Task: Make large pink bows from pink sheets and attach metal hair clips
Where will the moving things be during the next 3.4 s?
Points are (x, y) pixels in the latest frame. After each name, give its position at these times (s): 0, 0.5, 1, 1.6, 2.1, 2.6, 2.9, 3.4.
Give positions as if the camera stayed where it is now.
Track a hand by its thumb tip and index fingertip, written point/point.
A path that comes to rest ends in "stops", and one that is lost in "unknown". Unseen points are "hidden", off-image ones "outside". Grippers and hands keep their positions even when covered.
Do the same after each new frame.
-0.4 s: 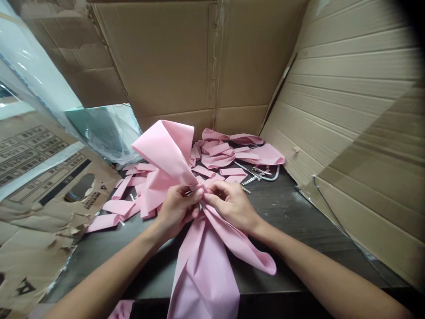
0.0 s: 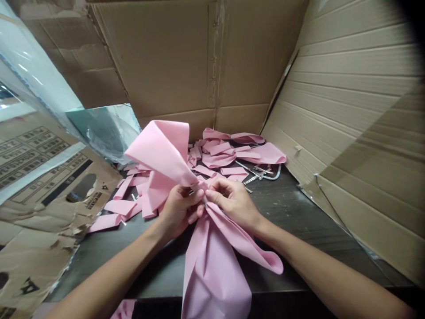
left hand: (207, 191)/(203, 193) (212, 196)/(205, 198) (213, 199)/(208, 200) (210, 195)/(201, 199) (204, 194)/(204, 195) (203, 190)/(201, 194) (199, 186)/(199, 195) (205, 189)/(203, 191)
right hand: (207, 191)/(214, 198) (208, 195)/(216, 205) (208, 197)/(217, 206) (207, 194)/(215, 202) (204, 197)/(209, 196) (201, 203)/(208, 193) (201, 198)/(207, 198) (207, 192)/(216, 191)

